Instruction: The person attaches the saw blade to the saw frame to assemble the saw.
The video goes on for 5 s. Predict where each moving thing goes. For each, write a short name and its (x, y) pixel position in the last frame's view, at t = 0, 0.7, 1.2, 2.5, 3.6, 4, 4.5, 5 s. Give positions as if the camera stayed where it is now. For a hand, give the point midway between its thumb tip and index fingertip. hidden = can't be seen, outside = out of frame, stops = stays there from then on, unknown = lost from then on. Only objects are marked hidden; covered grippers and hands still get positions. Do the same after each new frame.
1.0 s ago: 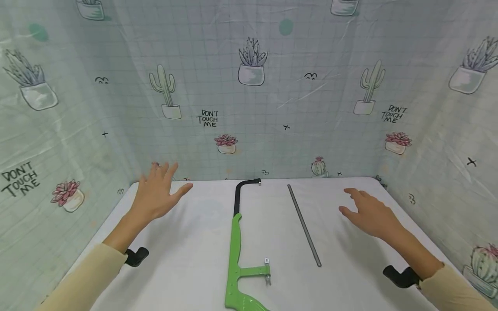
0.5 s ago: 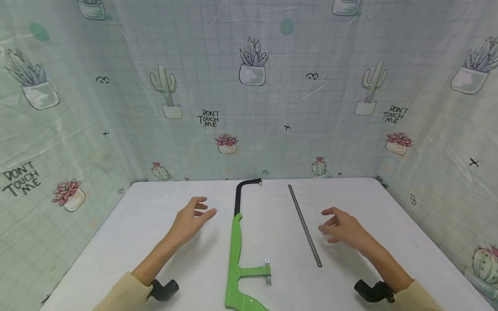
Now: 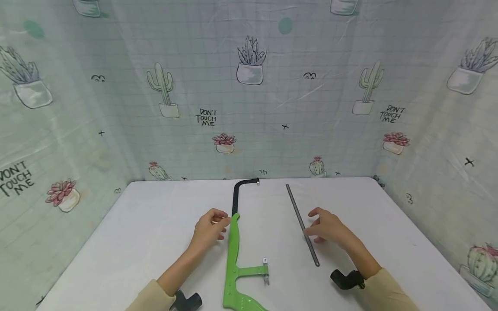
gray metal saw blade: (302, 225) (302, 225) (302, 225) (302, 223) (300, 214) (299, 210) (295, 208) (291, 209)
left hand: (229, 219) (252, 261) (249, 274) stops
right hand: (307, 225) (305, 229) (304, 229) (302, 227) (301, 218) (298, 214) (295, 213) (290, 213)

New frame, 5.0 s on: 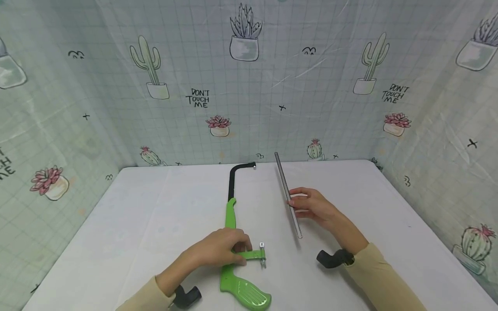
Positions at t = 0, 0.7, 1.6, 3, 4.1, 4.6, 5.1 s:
gray metal saw blade: (288, 195) (274, 201) (265, 202) (263, 202) (261, 203) (259, 205) (259, 206)
right hand: (287, 199) (272, 204) (265, 207) (263, 207) (262, 207) (260, 210) (260, 214)

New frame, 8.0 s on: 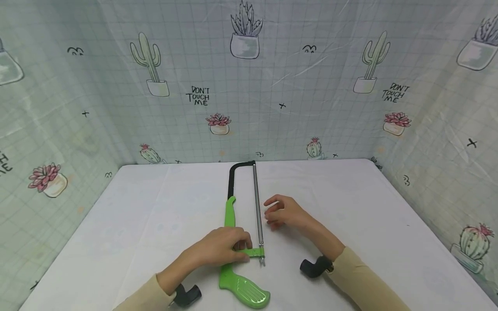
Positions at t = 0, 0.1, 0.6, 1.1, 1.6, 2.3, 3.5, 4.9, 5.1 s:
right hand: (263, 212) (264, 212) (262, 221) (263, 245) (264, 250) (266, 261) (263, 268) stops

